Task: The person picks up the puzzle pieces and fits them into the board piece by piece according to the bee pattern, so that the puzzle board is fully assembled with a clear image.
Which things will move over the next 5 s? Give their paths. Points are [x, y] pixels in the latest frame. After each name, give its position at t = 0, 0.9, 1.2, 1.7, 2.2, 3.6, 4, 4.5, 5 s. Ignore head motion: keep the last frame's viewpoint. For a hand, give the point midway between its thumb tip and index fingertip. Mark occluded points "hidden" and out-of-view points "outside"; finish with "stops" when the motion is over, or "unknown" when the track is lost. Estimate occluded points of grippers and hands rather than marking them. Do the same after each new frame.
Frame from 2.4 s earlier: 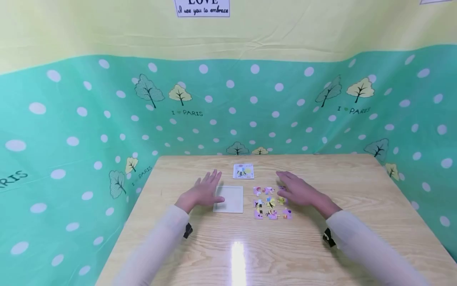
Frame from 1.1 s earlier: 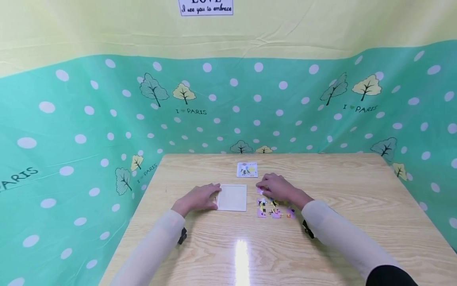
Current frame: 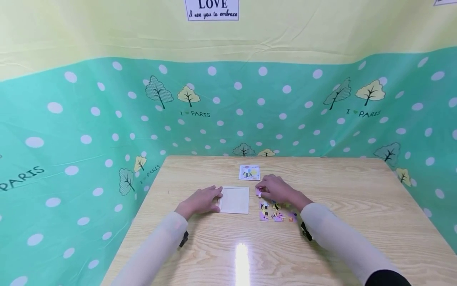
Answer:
pink corner puzzle piece with red flower: [259, 192] [236, 191] [232, 192] [225, 193] stops
right hand: [255, 193] [232, 191] [228, 191] [224, 193] [223, 193] [242, 188] [256, 189] [270, 192] [271, 194]

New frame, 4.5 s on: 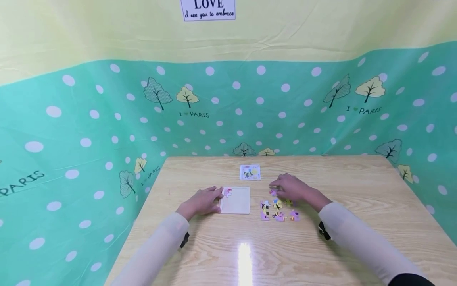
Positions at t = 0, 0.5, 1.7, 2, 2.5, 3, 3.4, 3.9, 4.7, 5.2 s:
pink edge puzzle piece: [274, 192] [275, 192] [268, 190] [261, 190] [248, 189] [240, 191] [236, 192] stops
right hand: [271, 191] [272, 194] [265, 191] [258, 190] [244, 190] [237, 192] [233, 193] stops

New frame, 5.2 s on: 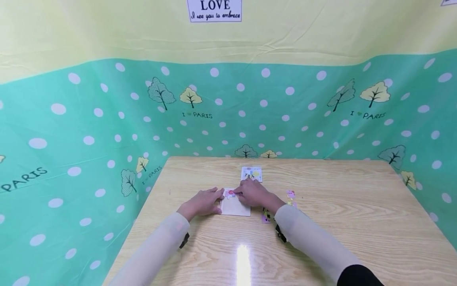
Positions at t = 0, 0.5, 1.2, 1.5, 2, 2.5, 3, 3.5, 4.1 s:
right hand: [233, 196] [238, 194] [256, 193] [266, 192] [277, 193] [285, 195] [287, 195] [287, 195] [282, 193]

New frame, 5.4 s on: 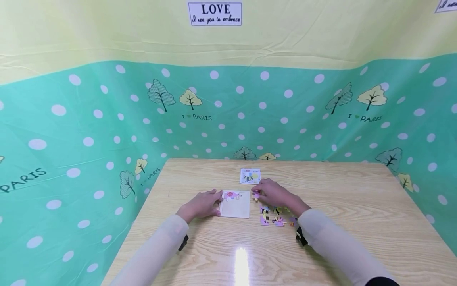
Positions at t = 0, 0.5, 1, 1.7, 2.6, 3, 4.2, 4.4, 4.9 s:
pink corner puzzle piece: [256, 196] [247, 197] [243, 197] stops
right hand: [252, 196] [244, 198] [239, 198] [239, 200] [245, 199] [253, 201] [262, 210] stops

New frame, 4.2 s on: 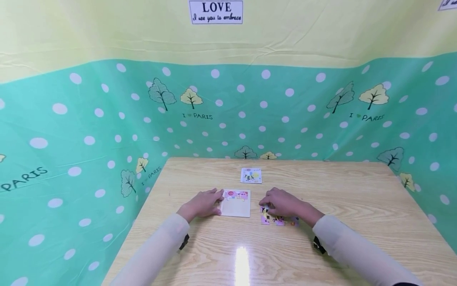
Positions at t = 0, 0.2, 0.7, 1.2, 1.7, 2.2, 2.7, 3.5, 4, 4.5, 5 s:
puzzle piece with striped bee tail: [265, 209] [265, 209] [264, 209] [260, 206] [247, 204] [234, 203] [229, 203] stops
right hand: [263, 209] [262, 210] [261, 210] [256, 207] [243, 204] [231, 203] [226, 203] stops

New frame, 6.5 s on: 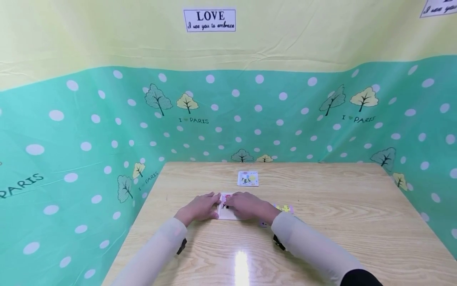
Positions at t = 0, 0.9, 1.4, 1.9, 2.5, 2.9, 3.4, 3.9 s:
puzzle piece with yellow bee and blue wing: hidden [275, 213] [275, 213] [275, 210] [275, 210] [274, 209] [262, 204] [249, 204]
right hand: [225, 208] [249, 199] [263, 203] [273, 209] [272, 211] [272, 210] [260, 205] [246, 205]

